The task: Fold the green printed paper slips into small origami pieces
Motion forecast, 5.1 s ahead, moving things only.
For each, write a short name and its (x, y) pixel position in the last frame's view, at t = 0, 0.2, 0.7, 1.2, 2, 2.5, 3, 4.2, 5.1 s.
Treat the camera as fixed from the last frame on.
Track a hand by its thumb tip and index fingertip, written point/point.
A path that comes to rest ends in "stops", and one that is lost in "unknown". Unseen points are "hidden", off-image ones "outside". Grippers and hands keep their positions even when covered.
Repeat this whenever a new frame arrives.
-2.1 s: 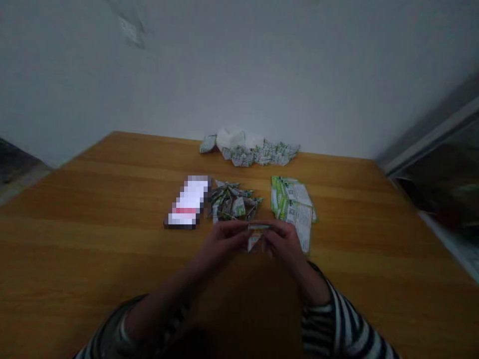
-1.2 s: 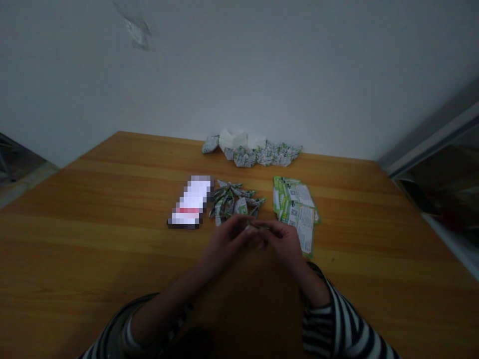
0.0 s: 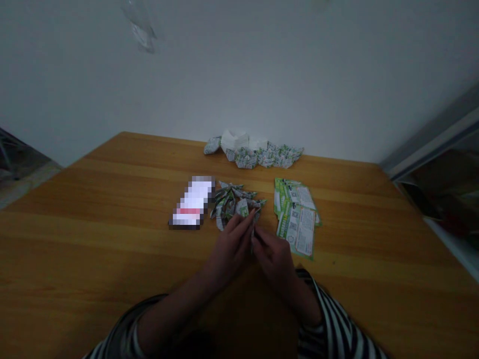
folded green printed paper boat: (253, 235) (254, 231) (254, 229) (254, 230) (257, 226) (255, 231) (255, 232) (260, 231) (263, 246)
left hand: (251, 230)/(258, 211) (252, 232)/(258, 208) (251, 235)/(257, 207) (242, 225)/(245, 213) (253, 235)/(251, 212) (250, 232)/(253, 225) (248, 226)/(251, 219) (241, 228)/(252, 226) (261, 252)/(276, 246)
right hand: (252, 241)/(246, 226) (254, 238)/(249, 222) (256, 239)/(250, 219) (263, 230)/(257, 216) (262, 243)/(260, 215) (260, 233)/(255, 225) (263, 230)/(258, 224) (269, 232)/(262, 230) (267, 233)/(265, 236)

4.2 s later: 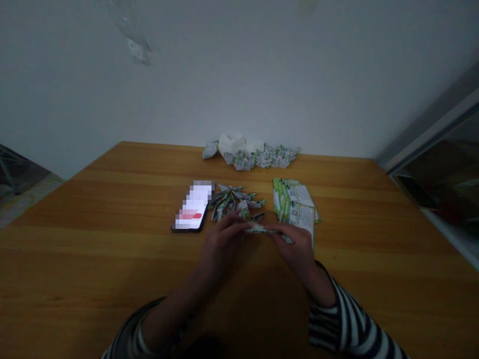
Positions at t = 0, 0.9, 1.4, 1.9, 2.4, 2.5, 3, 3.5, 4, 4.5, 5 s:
folded green printed paper boat: (260, 230) (264, 245) (255, 237) (254, 231) (253, 231) (254, 233) (255, 239) (253, 230) (254, 240) (257, 233) (257, 232)
left hand: (242, 229)/(253, 226) (262, 250)/(277, 244) (250, 238)/(263, 224) (257, 244)/(261, 214) (255, 236)/(249, 206) (255, 237)/(257, 211) (252, 230)/(250, 241) (252, 225)/(246, 210) (255, 243)/(259, 231) (251, 235)/(255, 228) (251, 231)/(252, 230)
right hand: (270, 232)/(263, 229) (268, 232)/(266, 235) (267, 237)/(256, 222) (265, 235)/(252, 231) (252, 238)/(251, 230) (252, 238)/(251, 236) (258, 234)/(261, 244) (258, 232)/(258, 213) (261, 246)/(256, 232) (267, 233)/(262, 230) (262, 236)/(261, 235)

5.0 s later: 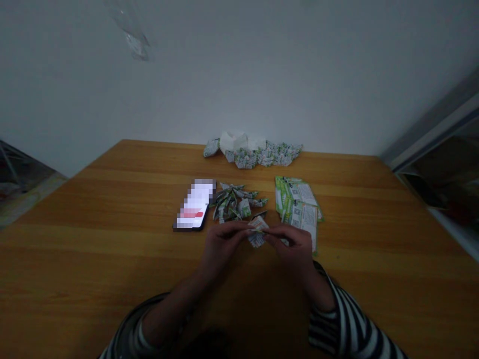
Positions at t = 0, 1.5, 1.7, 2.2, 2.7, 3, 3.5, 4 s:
folded green printed paper boat: (258, 231) (257, 228) (258, 230) (246, 231) (263, 226) (268, 221) stops
left hand: (253, 230)/(254, 229) (251, 223)/(245, 214) (253, 226)/(249, 217) (247, 221)/(252, 220) (263, 212)/(268, 209) (261, 223)/(262, 221) (260, 225)/(264, 224) (262, 219)/(256, 215)
right hand: (264, 235)/(263, 234) (270, 223)/(258, 219) (264, 226)/(255, 226) (255, 250)/(252, 218) (273, 226)/(267, 226) (272, 224)/(271, 221) (272, 224)/(271, 226) (271, 219)/(276, 216)

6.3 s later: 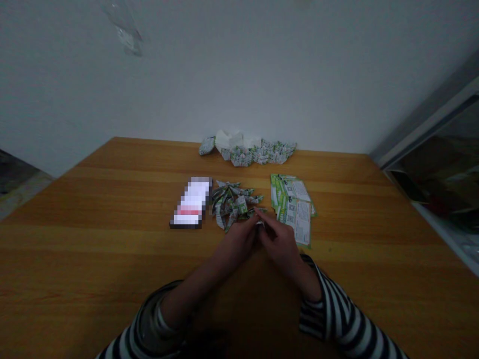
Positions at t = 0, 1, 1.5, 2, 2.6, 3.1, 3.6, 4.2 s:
left hand: (257, 230)/(266, 220) (255, 216)/(261, 215) (257, 221)/(261, 222) (254, 228)/(260, 232) (254, 222)/(258, 231) (245, 210)/(251, 221) (243, 207)/(253, 213) (243, 208)/(252, 216)
right hand: (263, 229)/(254, 210) (259, 225)/(256, 235) (260, 222)/(255, 226) (259, 227)/(255, 227) (258, 225)/(256, 227) (267, 223)/(262, 227) (257, 231)/(257, 231) (258, 229)/(251, 225)

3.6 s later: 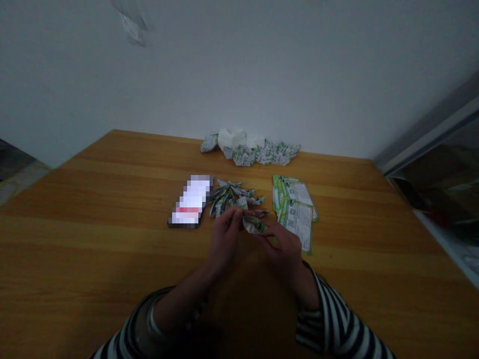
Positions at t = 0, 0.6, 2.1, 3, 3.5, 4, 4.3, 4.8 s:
folded green printed paper boat: (254, 225) (253, 224) (257, 222) (234, 213) hidden hidden hidden hidden
green and white printed paper slip: (299, 224) (299, 224) (299, 224) (299, 224) (291, 221) (298, 225) (304, 226) (326, 216)
left hand: (245, 209)/(255, 216) (245, 210)/(254, 218) (251, 221)/(253, 218) (246, 213)/(247, 201) (278, 234)/(279, 216) (281, 232)/(279, 216) (279, 233)/(279, 217) (277, 233)/(279, 214)
right hand: (258, 235)/(258, 235) (258, 233)/(252, 228) (257, 230)/(260, 211) (277, 239)/(281, 210) (297, 227)/(310, 210) (302, 227)/(311, 216) (311, 225)/(325, 215) (330, 221)/(332, 226)

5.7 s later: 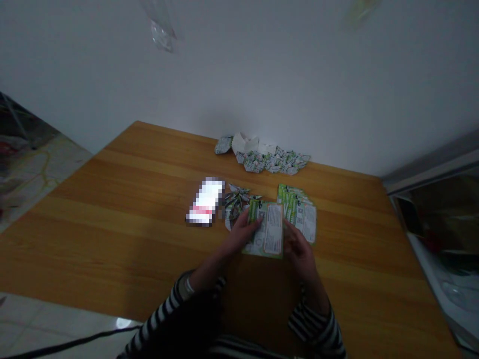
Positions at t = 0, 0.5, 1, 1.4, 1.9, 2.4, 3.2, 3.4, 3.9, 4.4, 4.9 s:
green and white printed paper slip: (264, 229) (259, 230) (274, 220) (275, 222) (274, 223) (272, 242) (270, 238) (274, 235) (282, 231) (284, 230) (278, 220)
left hand: (265, 219)/(263, 213) (258, 216)/(262, 212) (255, 211)/(267, 218) (264, 219)/(271, 223) (265, 217)/(271, 224) (269, 231)/(267, 245) (266, 219)/(265, 230) (270, 224)/(268, 235) (276, 233)/(275, 237) (272, 232)/(267, 204) (267, 227)/(269, 226)
right hand: (281, 248)/(281, 222) (279, 244)/(267, 230) (281, 226)/(286, 242) (281, 225)/(289, 243) (281, 225)/(289, 242) (284, 226)/(285, 224) (277, 228)/(279, 239) (282, 227)/(284, 239) (290, 225)/(291, 238) (281, 235)/(281, 229) (282, 232)/(279, 234)

